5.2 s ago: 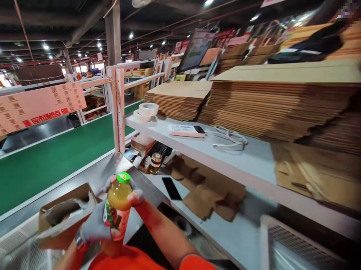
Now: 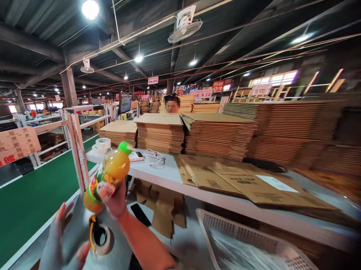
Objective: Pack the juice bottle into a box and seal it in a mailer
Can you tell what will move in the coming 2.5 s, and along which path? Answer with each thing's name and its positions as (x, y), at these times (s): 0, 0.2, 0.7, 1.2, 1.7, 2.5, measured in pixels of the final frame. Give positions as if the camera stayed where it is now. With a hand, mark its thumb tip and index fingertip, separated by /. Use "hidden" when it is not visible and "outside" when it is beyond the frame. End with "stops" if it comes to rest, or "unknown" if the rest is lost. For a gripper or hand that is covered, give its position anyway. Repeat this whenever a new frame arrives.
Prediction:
juice bottle with green cap: hidden (88, 202) (75, 239) (78, 248) (79, 252) outside
small sticker: hidden hidden (78, 206) (82, 213) (84, 214) hidden
left hand: (85, 230)/(64, 200) (96, 204)/(79, 183) (88, 229)/(76, 208) (91, 242)/(81, 217) (93, 246)/(83, 220) outside/(103, 246)

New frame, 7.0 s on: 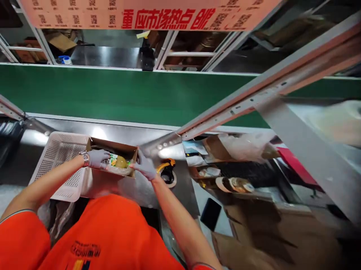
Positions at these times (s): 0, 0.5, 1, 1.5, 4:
juice bottle with green cap: (116, 161) (110, 162) (111, 161) (108, 162) hidden
small cardboard box: hidden (109, 161) (107, 158) (112, 161) (116, 169)
left hand: (106, 169)/(109, 160) (109, 165)/(107, 158) (107, 155)/(103, 152) (104, 174)/(96, 166) (110, 164)/(102, 151)

